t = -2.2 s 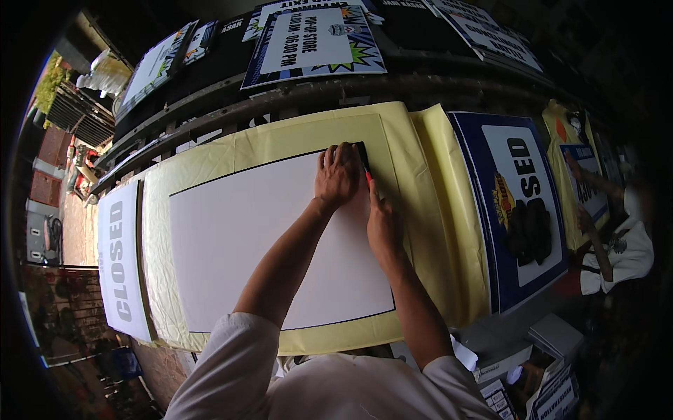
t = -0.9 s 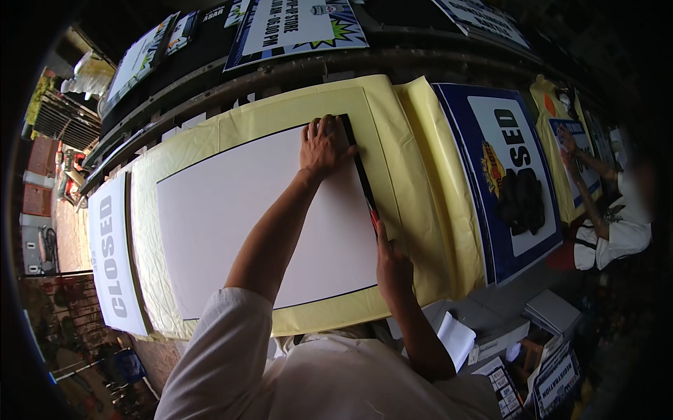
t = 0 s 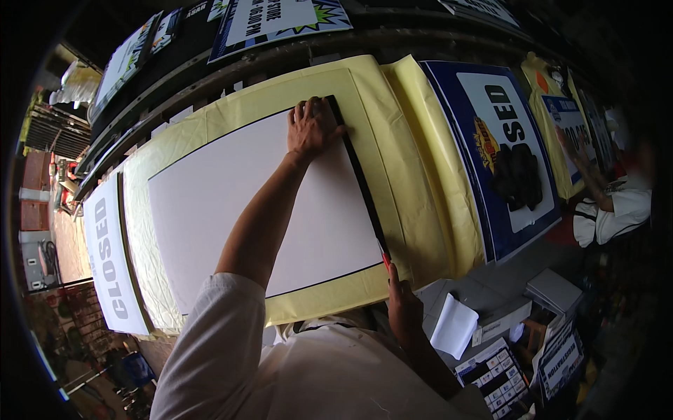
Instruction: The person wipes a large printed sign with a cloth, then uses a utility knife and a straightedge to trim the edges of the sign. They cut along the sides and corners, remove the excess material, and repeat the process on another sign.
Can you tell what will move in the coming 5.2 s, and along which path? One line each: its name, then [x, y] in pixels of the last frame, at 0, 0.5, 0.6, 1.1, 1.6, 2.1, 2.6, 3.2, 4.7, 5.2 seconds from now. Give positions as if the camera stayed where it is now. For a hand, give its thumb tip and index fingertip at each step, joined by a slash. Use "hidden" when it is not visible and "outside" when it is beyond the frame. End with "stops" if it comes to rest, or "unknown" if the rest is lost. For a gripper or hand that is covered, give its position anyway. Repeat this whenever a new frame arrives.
red utility knife: [387, 260] [394, 288] [394, 290] [452, 261] [427, 210] [363, 96] [347, 84] [335, 88] [328, 79] [327, 78]
right hand: [393, 290]/[394, 265] [399, 314]/[400, 293] [399, 316]/[401, 295] [451, 273]/[443, 267] [428, 216]/[424, 208] [369, 99]/[368, 96] [351, 83]/[350, 87] [337, 86]/[341, 87] [335, 88]/[335, 87] [335, 87]/[334, 87]

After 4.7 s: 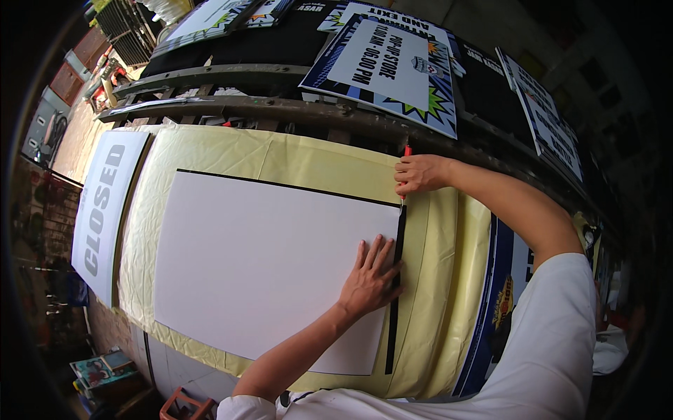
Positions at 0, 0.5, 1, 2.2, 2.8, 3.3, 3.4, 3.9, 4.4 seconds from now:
red utility knife: [405, 174] [405, 173] [406, 168] [443, 331] [313, 367] [160, 377] [152, 377] [154, 351] [162, 276]
black and white offcut strip: [395, 296] [395, 296] [395, 296] [441, 308] [262, 371] [142, 383] [136, 383] [114, 348] [90, 252]
right hand: [406, 187]/[406, 187] [406, 187]/[405, 186] [408, 180]/[407, 181] [418, 331]/[432, 322] [279, 369]/[294, 344] [156, 389]/[150, 370] [150, 391]/[146, 373] [151, 361]/[156, 353] [158, 276]/[159, 273]

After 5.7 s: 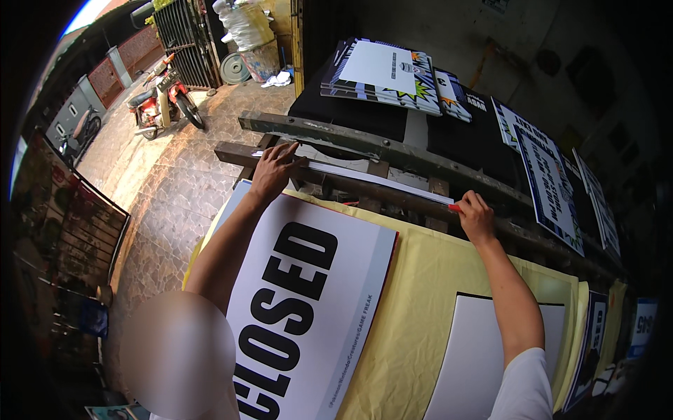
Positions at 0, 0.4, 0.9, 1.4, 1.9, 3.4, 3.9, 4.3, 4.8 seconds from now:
red utility knife: [455, 208] [479, 230] [515, 411] outside outside [519, 395] [497, 417] outside outside
white sign board with black edges: [492, 362] [492, 362] [492, 362] [492, 362] [492, 362] [500, 351] stops
left hand: [288, 170]/[302, 159] [265, 180]/[271, 148] [281, 347]/[295, 341] outside/[415, 419] outside/[418, 410] [421, 393]/[401, 383] [461, 386]/[466, 367] [465, 403]/[484, 378] unknown
right hand: [461, 206]/[460, 205] [475, 230]/[481, 227] [508, 405]/[506, 407] outside outside [516, 399]/[526, 385] outside/[499, 413] outside outside

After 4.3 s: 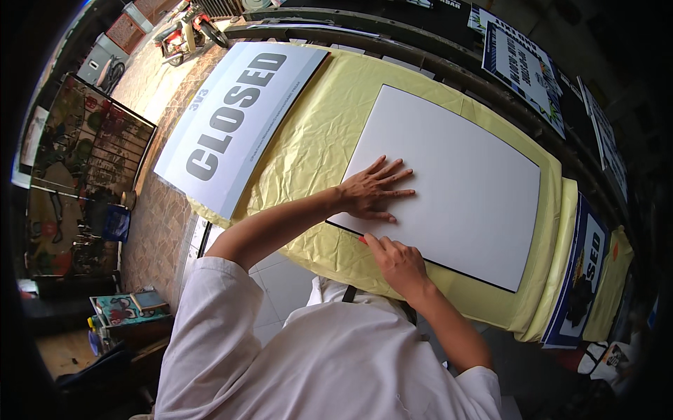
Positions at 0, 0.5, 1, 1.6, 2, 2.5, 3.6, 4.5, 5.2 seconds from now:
red utility knife: [365, 241] [353, 233] [355, 232] [365, 236] [380, 243] [392, 248] [430, 265] [449, 273] [457, 276]
right hand: [381, 252]/[371, 236] [365, 243]/[358, 228] [365, 242]/[356, 227] [373, 245]/[364, 230] [392, 254]/[380, 237] [401, 256]/[393, 242] [443, 276]/[431, 259] [461, 285]/[452, 268] [467, 286]/[461, 271]

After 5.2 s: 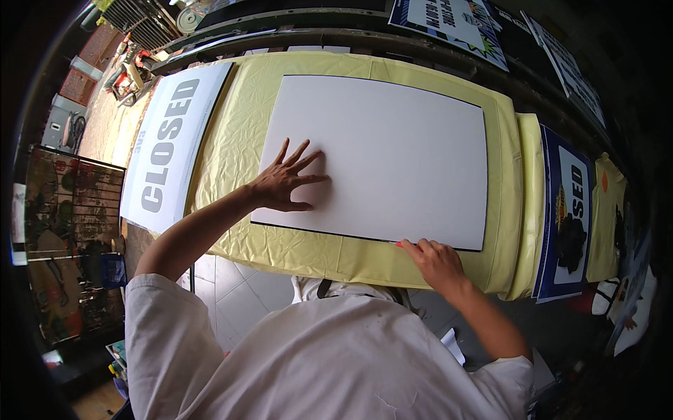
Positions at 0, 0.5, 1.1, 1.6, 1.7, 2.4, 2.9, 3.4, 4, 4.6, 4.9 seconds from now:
red utility knife: [404, 246] [403, 245] [403, 247] [400, 245] [398, 245] [393, 244] [400, 245] [414, 247] [436, 250] [456, 253] [460, 255]
left hand: [312, 203]/[328, 177] [416, 219]/[434, 205] unknown
right hand: [418, 254]/[408, 240] [413, 253]/[407, 242] [414, 253]/[406, 240] [413, 254]/[402, 240] [411, 254]/[401, 240] [404, 249]/[394, 238] [411, 252]/[402, 239] [426, 256]/[415, 241] [447, 257]/[439, 245] [468, 261]/[459, 249] [472, 263]/[462, 251]

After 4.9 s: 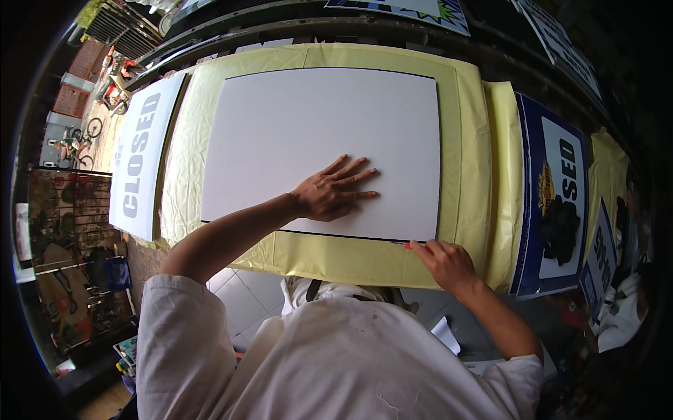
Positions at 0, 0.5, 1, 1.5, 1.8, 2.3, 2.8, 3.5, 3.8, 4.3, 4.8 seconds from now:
red utility knife: [412, 247] [387, 241] [387, 241] [394, 241] [402, 241] [413, 243] [426, 245] [449, 246] [455, 247] [460, 270] [417, 272]
right hand: [427, 256]/[414, 242] [404, 248]/[390, 235] [404, 249]/[390, 235] [411, 248]/[396, 236] [420, 249]/[404, 236] [431, 252]/[415, 238] [443, 253]/[429, 240] [464, 253]/[451, 243] [467, 252]/[459, 244] [453, 271]/[457, 257] [416, 275]/[425, 273]

